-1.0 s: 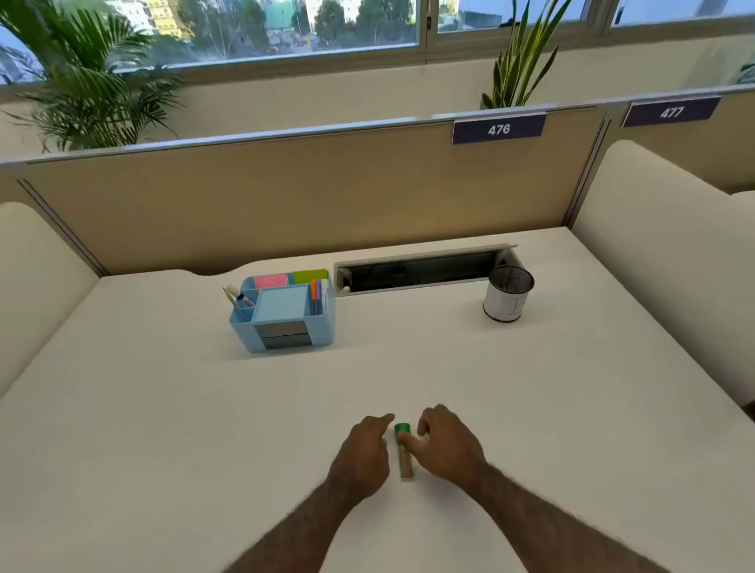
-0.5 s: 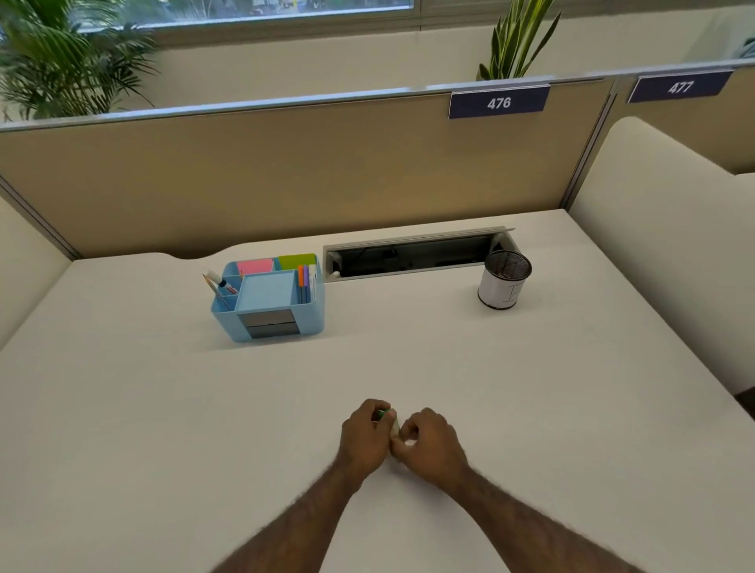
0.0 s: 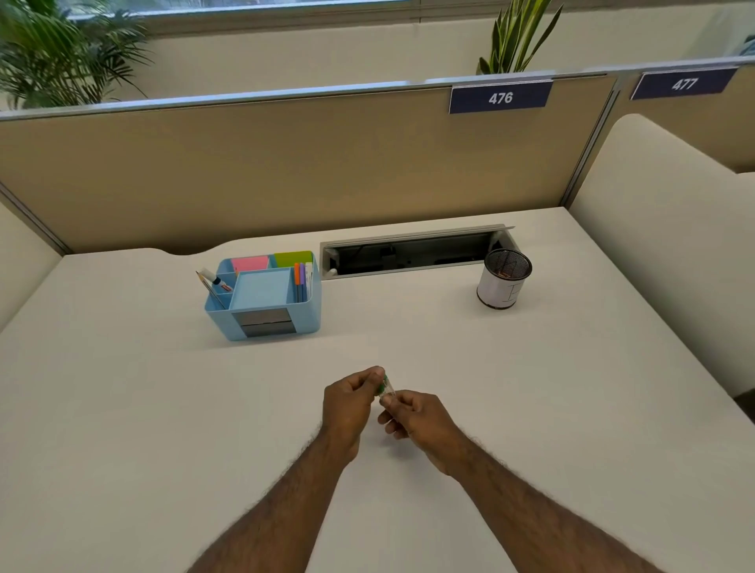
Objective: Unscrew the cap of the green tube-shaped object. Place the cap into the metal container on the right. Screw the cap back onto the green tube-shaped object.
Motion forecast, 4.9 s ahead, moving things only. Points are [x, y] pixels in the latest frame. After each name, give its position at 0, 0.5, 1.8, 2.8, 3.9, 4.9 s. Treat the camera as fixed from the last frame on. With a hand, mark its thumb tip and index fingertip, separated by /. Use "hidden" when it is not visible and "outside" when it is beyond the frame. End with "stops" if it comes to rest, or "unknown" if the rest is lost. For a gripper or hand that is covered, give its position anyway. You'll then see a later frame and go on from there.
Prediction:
clear plastic tube: [389, 392] [385, 389] [519, 260] [516, 241] [382, 383] [370, 369]
green screw cap: [381, 384] [377, 377] [361, 368] [361, 367] [365, 371] [359, 359]
left hand: [380, 372]/[381, 369] [373, 366]/[374, 364] [356, 357]/[362, 365] [356, 358]/[363, 365] [362, 365]/[364, 367] [355, 356]/[360, 349]
right hand: [383, 396]/[376, 406] [385, 396]/[378, 397] [518, 252]/[533, 231] [518, 240]/[529, 239] [384, 391]/[390, 386] [366, 367]/[359, 371]

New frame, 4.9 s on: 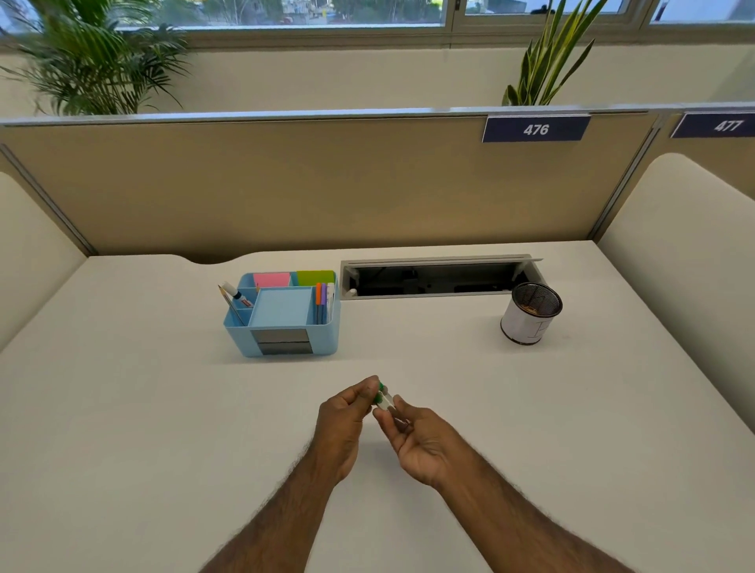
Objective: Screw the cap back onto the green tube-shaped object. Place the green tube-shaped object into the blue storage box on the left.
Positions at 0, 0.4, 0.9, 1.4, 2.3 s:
clear plastic tube: [390, 404] [379, 398] [368, 390] [364, 380] [286, 302]
green screw cap: [380, 392] [368, 379] [359, 370] [358, 363] [306, 302]
left hand: [376, 388]/[380, 381] [359, 384]/[370, 374] [348, 369]/[367, 363] [352, 364]/[356, 352] [301, 352]/[281, 319]
right hand: [387, 401]/[378, 403] [378, 394]/[361, 401] [368, 388]/[349, 394] [361, 374]/[357, 375] [291, 308]/[302, 296]

